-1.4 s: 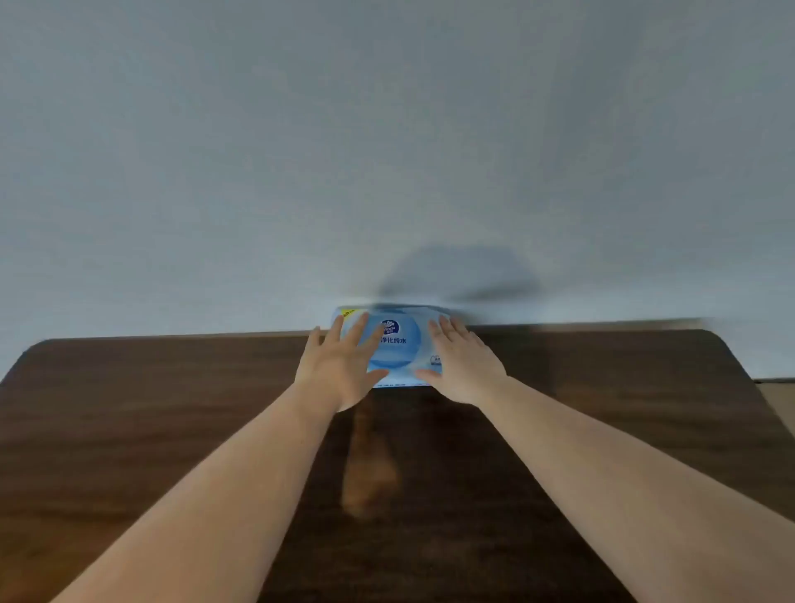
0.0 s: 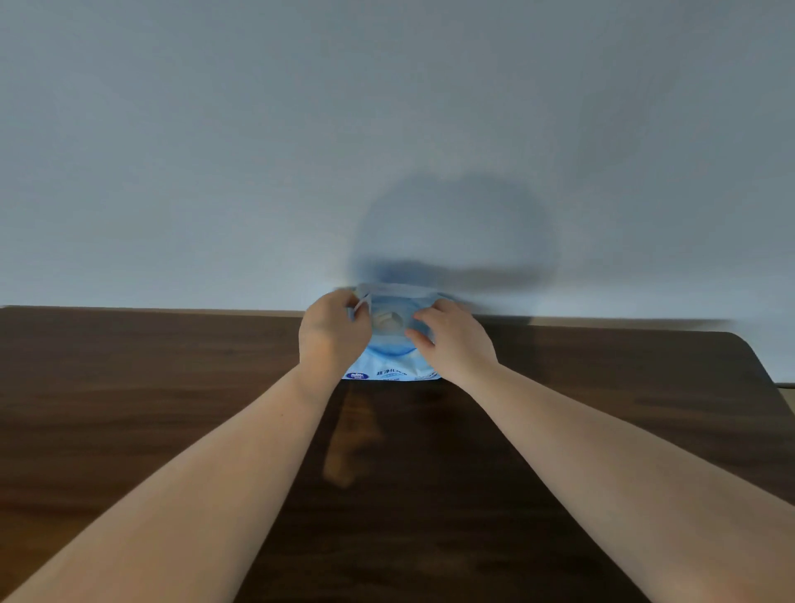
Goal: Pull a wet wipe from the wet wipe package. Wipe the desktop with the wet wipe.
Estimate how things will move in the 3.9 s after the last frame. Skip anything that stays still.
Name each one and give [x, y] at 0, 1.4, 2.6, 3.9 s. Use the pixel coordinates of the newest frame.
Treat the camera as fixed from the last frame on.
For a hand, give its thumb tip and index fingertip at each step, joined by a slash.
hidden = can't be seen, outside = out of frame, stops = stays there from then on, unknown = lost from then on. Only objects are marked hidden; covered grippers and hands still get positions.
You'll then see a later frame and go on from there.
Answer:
white wet wipe: hidden [400, 343] [237, 392] outside
left hand: [356, 300]/[354, 319] [384, 327]/[391, 305] [127, 415]/[133, 407] [16, 562]/outside
right hand: [409, 326]/[414, 313] [394, 306]/[409, 310] [255, 356]/[259, 358] outside

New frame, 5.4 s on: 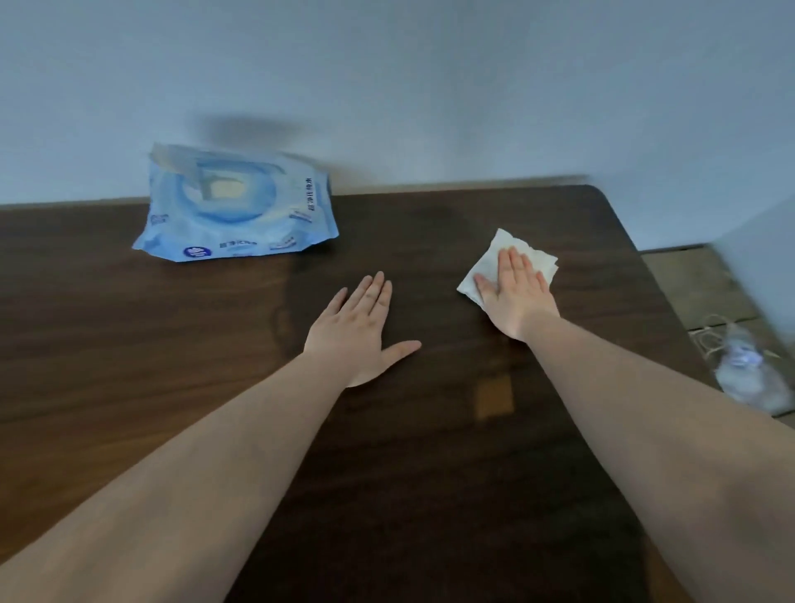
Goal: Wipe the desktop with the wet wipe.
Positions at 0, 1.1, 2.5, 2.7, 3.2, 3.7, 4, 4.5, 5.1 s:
white wet wipe: [507, 269] [373, 279] outside outside [286, 297] [549, 278] [621, 292] [609, 324] [402, 373]
left hand: [420, 336]/[389, 275] [306, 348]/[258, 287] outside outside [184, 377]/[139, 321] [471, 346]/[438, 279] [490, 351]/[452, 283] [473, 347]/[436, 284] [267, 439]/[229, 366]
right hand: [478, 274]/[504, 249] [340, 292]/[362, 252] outside outside [251, 315]/[270, 265] [525, 278]/[546, 254] [596, 288]/[619, 270] [578, 324]/[605, 300] [365, 385]/[395, 339]

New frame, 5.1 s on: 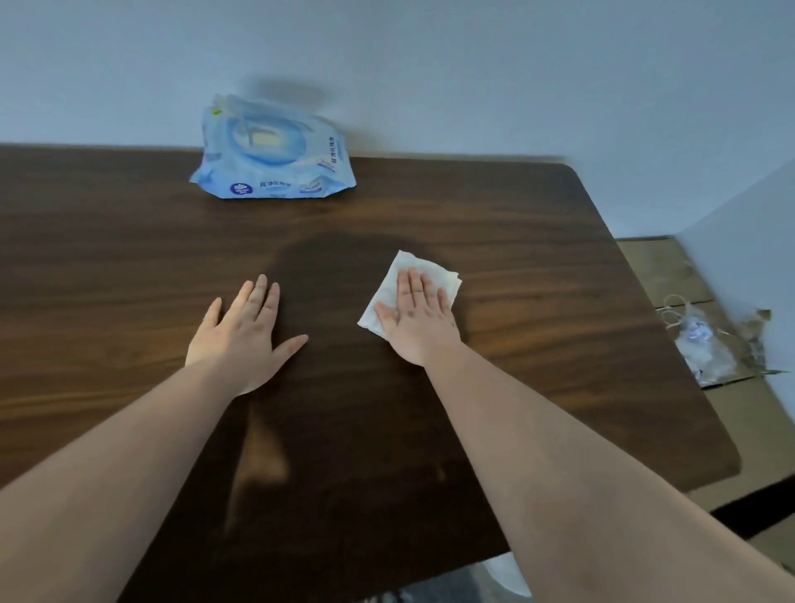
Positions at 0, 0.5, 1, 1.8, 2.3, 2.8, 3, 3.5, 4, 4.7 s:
white wet wipe: [410, 295] [99, 325] outside outside [337, 296] [546, 293] [589, 294] [602, 300] [520, 315] [69, 392]
left hand: [306, 329]/[274, 276] outside outside outside [259, 378]/[217, 310] [470, 341]/[443, 282] [493, 342]/[465, 283] [491, 342]/[462, 284] [396, 358]/[361, 296] outside
right hand: [381, 300]/[405, 270] [49, 351]/[85, 298] outside outside [304, 308]/[329, 269] [521, 293]/[543, 272] [565, 289]/[587, 275] [578, 295]/[601, 282] [493, 318]/[517, 294] [10, 430]/[54, 359]

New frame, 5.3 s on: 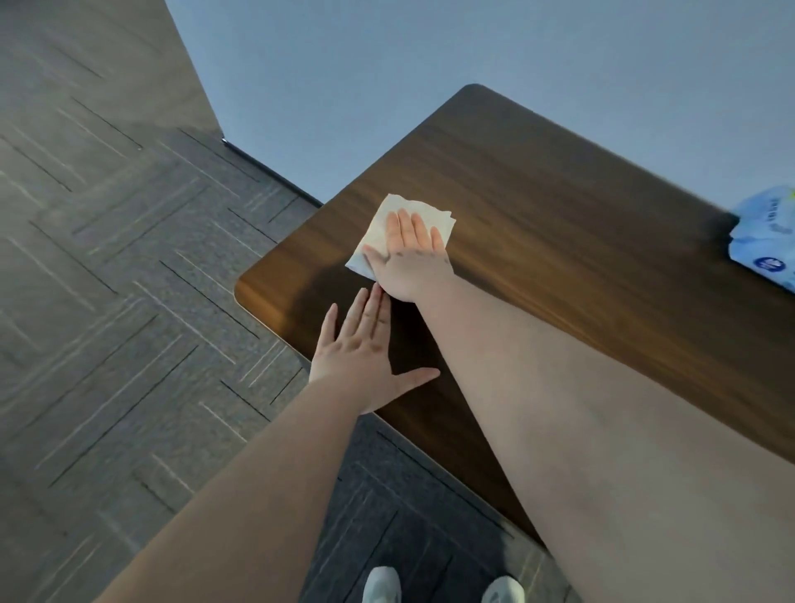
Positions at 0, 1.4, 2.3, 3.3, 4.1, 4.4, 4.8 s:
white wet wipe: [399, 236] outside outside [466, 279] [382, 309] [511, 366] [761, 506]
left hand: [436, 362]/[389, 286] outside outside [440, 385]/[389, 303] [388, 387]/[314, 293] [474, 432]/[412, 326] [684, 548]/[630, 425]
right hand: [370, 245]/[394, 211] outside outside [434, 285]/[460, 251] [348, 323]/[368, 276] [477, 379]/[497, 329] [723, 507]/[747, 460]

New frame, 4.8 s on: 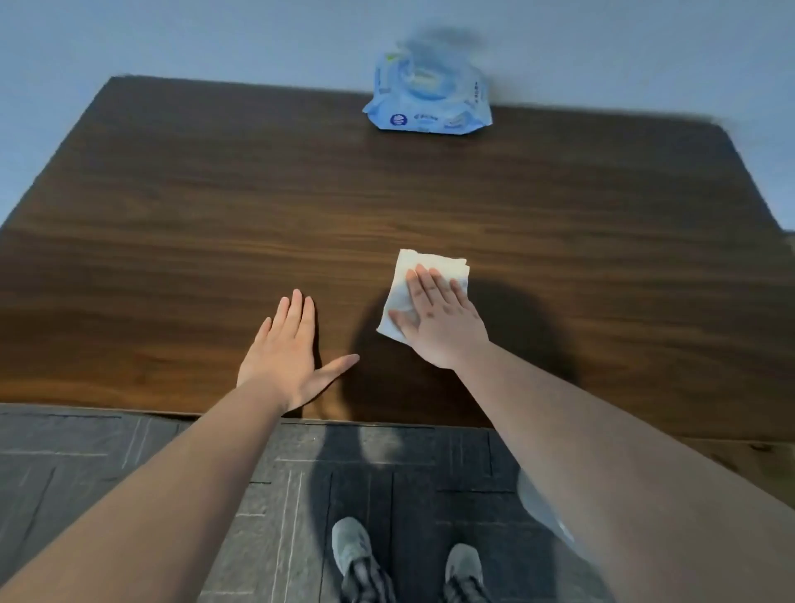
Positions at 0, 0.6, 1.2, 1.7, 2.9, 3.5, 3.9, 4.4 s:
white wet wipe: [424, 293] [705, 326] [755, 342] [515, 314] [227, 333] [513, 351] [750, 392] outside
left hand: [359, 352]/[309, 293] [564, 353]/[521, 287] [566, 355]/[520, 291] [364, 360]/[310, 299] [234, 392]/[161, 315] [442, 372]/[421, 286] [643, 396]/[627, 316] outside
right hand: [394, 309]/[411, 269] [674, 326]/[702, 303] [720, 336]/[752, 320] [482, 323]/[510, 287] [190, 358]/[204, 310] [476, 367]/[503, 320] [708, 390]/[740, 363] outside

